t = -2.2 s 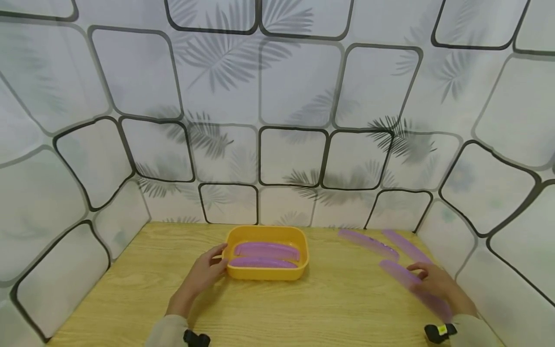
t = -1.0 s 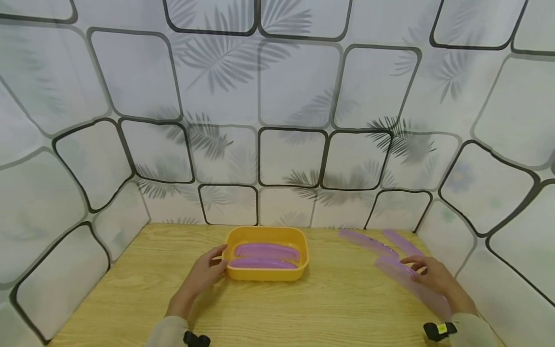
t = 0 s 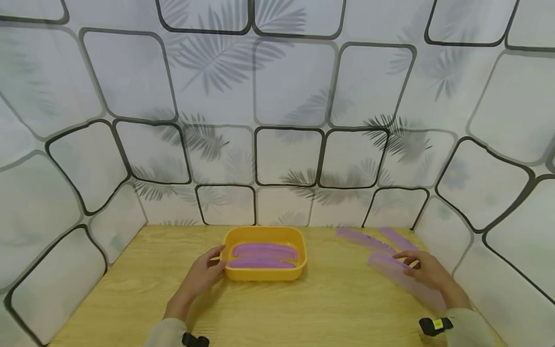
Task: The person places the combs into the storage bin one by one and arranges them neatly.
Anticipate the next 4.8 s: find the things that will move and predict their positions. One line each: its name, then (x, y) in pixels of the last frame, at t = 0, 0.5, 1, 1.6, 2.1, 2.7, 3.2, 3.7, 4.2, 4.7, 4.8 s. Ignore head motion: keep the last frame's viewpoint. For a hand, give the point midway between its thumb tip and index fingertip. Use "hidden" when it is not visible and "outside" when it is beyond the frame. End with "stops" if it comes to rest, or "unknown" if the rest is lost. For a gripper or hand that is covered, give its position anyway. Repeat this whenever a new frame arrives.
translucent purple comb: (406, 279) (405, 277) (402, 275) (399, 275) (397, 274) (391, 271) (384, 265) (371, 259) (351, 253) (343, 249) (343, 248)
right hand: (396, 264) (396, 264) (393, 263) (387, 261) (384, 261) (378, 260) (370, 253) (357, 245) (340, 241) (332, 237) (333, 236)

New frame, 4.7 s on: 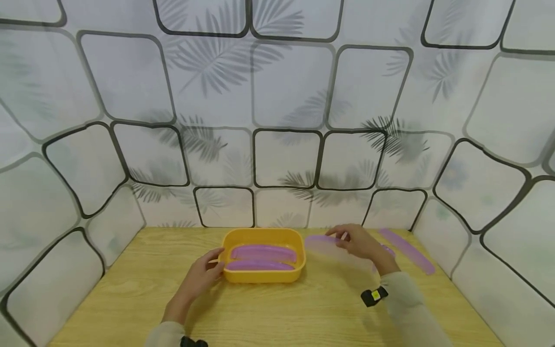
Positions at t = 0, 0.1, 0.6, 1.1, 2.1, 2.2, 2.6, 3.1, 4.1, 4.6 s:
translucent purple comb: (342, 251) (341, 249) (338, 244) (328, 242) (309, 242) (306, 242) (301, 243) (292, 244) (278, 247) (271, 249)
right hand: (330, 239) (332, 238) (328, 233) (318, 232) (299, 232) (296, 232) (291, 232) (283, 232) (270, 236) (263, 238)

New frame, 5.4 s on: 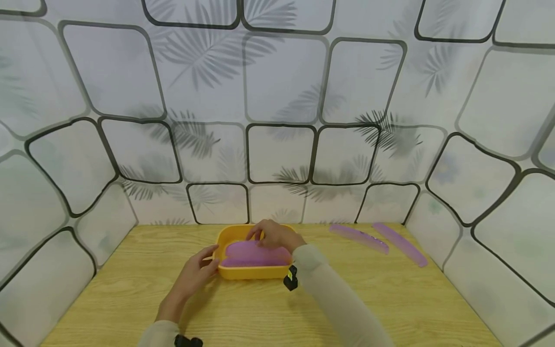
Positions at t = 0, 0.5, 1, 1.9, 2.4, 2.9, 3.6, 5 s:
right hand: (252, 242) (253, 248) (252, 250) (250, 255) (249, 257) (250, 257) (250, 257) (260, 252)

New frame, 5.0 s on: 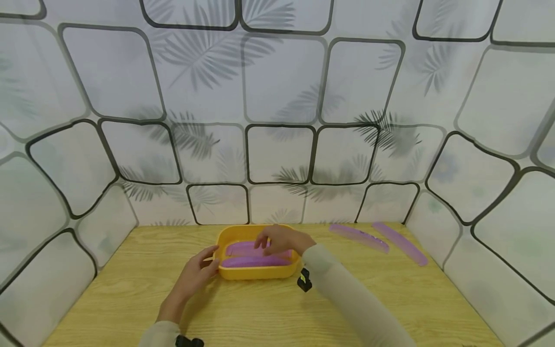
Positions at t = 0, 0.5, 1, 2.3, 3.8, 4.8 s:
right hand: (260, 252) (267, 246) (279, 240) (324, 237) (357, 232) (360, 233)

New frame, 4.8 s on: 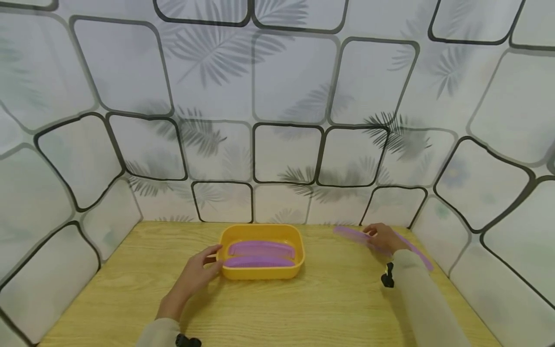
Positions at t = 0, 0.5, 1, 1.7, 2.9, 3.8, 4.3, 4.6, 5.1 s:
translucent purple comb: (362, 237) (362, 238) (364, 238) (365, 240) (358, 239) (343, 235) (335, 231) (326, 227) (314, 228)
right hand: (365, 236) (367, 241) (367, 239) (365, 234) (355, 232) (341, 227) (334, 222) (328, 220) (316, 221)

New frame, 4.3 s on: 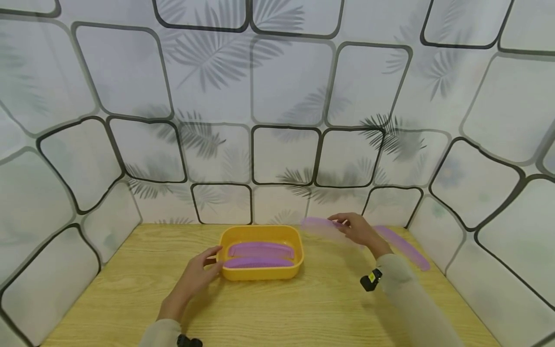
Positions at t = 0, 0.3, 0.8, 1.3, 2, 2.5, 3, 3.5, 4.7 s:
translucent purple comb: (333, 230) (324, 227) (312, 228) (306, 229) (294, 232) (286, 234) (281, 237) (275, 239) (266, 244)
right hand: (332, 223) (326, 220) (314, 221) (306, 221) (297, 224) (289, 227) (284, 229) (278, 230) (268, 235)

